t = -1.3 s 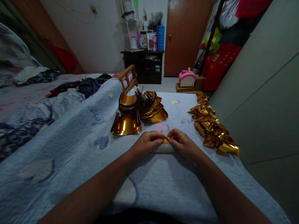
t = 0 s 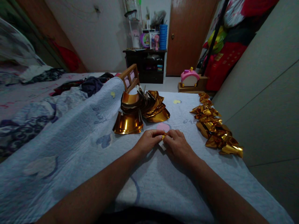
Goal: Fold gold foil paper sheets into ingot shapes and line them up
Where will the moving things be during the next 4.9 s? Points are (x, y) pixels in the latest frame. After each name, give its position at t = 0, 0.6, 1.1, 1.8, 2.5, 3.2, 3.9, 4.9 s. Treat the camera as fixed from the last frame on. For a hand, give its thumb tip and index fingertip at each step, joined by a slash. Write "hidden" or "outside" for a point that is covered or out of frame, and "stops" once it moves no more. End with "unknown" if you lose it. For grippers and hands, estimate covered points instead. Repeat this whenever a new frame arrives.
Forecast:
gold foil paper sheet: (163, 141) (161, 141) (161, 141) (162, 140) (161, 141) (161, 141) (163, 141) (167, 136)
left hand: (165, 138)/(168, 134) (160, 140)/(163, 136) (159, 143)/(165, 139) (161, 145)/(166, 142) (159, 146)/(166, 141) (159, 146)/(163, 144) (161, 145)/(166, 140) (165, 145)/(162, 137)
right hand: (167, 144)/(163, 142) (162, 146)/(161, 148) (164, 143)/(164, 145) (163, 142)/(163, 144) (163, 142)/(163, 142) (162, 142)/(163, 141) (168, 144)/(168, 137) (168, 142)/(170, 129)

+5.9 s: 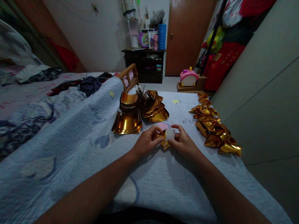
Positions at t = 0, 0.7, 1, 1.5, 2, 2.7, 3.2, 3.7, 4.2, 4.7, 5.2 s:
gold foil paper sheet: (166, 138) (167, 144) stops
left hand: (165, 139)/(162, 135) (164, 144)/(167, 144) (163, 144)/(167, 144) (163, 144)/(166, 144) (165, 146)/(166, 145) (168, 147)/(167, 144) (168, 147)/(167, 146) (167, 147)/(168, 145) (167, 147)/(166, 143) (167, 147)/(167, 143) (167, 148)/(169, 142)
right hand: (167, 140)/(170, 129) (171, 149)/(167, 134) (174, 151)/(166, 135) (168, 149)/(166, 134) (168, 145)/(166, 133) (170, 137)/(170, 134) (172, 139)/(169, 138) (169, 139)/(166, 141) stops

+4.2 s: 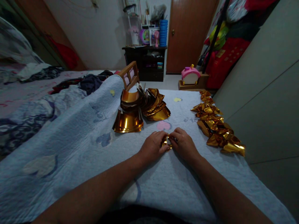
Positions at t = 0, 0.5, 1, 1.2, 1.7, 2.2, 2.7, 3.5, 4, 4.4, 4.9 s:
left hand: (168, 145)/(168, 141) (168, 146)/(168, 142) (169, 146)/(170, 140) (169, 147)/(171, 140) (169, 147)/(170, 142) (169, 147)/(169, 143) (169, 147)/(169, 144) (169, 148)/(170, 144) (167, 144)/(171, 140) (162, 137)/(161, 136) (164, 144)/(161, 139)
right hand: (172, 138)/(169, 141) (171, 139)/(168, 142) (170, 140)/(167, 141) (171, 140)/(167, 142) (174, 140)/(168, 140) (173, 140)/(167, 139) (175, 141)/(168, 142) (180, 142)/(177, 146) (176, 141)/(169, 141) (173, 142)/(166, 140) (169, 140)/(167, 142)

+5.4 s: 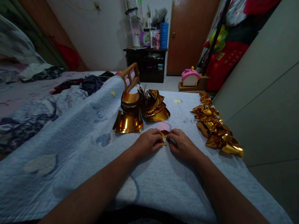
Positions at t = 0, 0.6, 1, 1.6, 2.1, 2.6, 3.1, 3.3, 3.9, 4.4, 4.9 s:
left hand: (163, 145)/(163, 143) (163, 144)/(164, 143) (163, 144)/(164, 144) (164, 142)/(165, 142) (161, 140)/(162, 142) (161, 141)/(162, 143) (159, 140)/(160, 141) (159, 140)/(159, 141) (160, 137)/(157, 139) (162, 138)/(159, 137) (164, 138)/(164, 138)
right hand: (172, 143)/(166, 141) (170, 140)/(165, 141) (169, 140)/(165, 141) (166, 142)/(164, 142) (172, 139)/(168, 138) (171, 139)/(168, 141) (170, 140)/(167, 141) (169, 139)/(167, 141) (169, 136)/(170, 139) (170, 136)/(171, 138) (169, 136)/(168, 134)

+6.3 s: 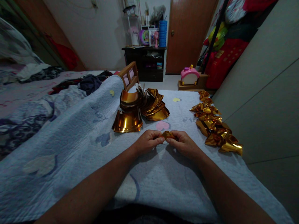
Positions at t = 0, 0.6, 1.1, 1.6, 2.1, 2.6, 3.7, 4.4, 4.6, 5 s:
gold foil paper sheet: (167, 135) (165, 134) (167, 136) (168, 137) (169, 135) (166, 133) (164, 134) (165, 137) (166, 141) (167, 145)
left hand: (166, 140)/(162, 144) (164, 138)/(159, 143) (167, 141)/(164, 144) (166, 137)/(162, 145) (165, 140)/(167, 132) (163, 134)/(164, 129) (163, 137)/(166, 135) (163, 141)/(167, 131) (162, 143)/(169, 141) (164, 150)/(167, 143)
right hand: (166, 139)/(168, 143) (173, 136)/(173, 140) (167, 136)/(170, 140) (169, 134)/(170, 138) (170, 132)/(172, 137) (169, 136)/(170, 129) (168, 137)/(167, 138) (169, 139)/(167, 142) (168, 142)/(168, 145) (169, 140)/(168, 141)

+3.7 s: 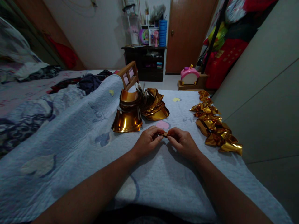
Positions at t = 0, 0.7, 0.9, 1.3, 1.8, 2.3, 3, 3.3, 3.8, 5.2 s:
gold foil paper sheet: (164, 134) (165, 137) (166, 141) (167, 145) (166, 141) (167, 140) (166, 140) (165, 140) (166, 137) (166, 140)
left hand: (163, 137)/(166, 134) (163, 141)/(167, 131) (162, 143)/(169, 141) (164, 150)/(167, 143) (161, 143)/(164, 139) (162, 143)/(165, 139) (162, 144)/(165, 142) (163, 144)/(164, 143) (162, 139)/(164, 138) (163, 139)/(163, 139)
right hand: (168, 137)/(167, 138) (169, 139)/(167, 142) (168, 142)/(168, 145) (169, 140)/(168, 141) (174, 140)/(171, 140) (172, 143)/(173, 141) (172, 143)/(171, 141) (171, 143)/(172, 141) (172, 140)/(172, 139) (171, 143)/(172, 142)

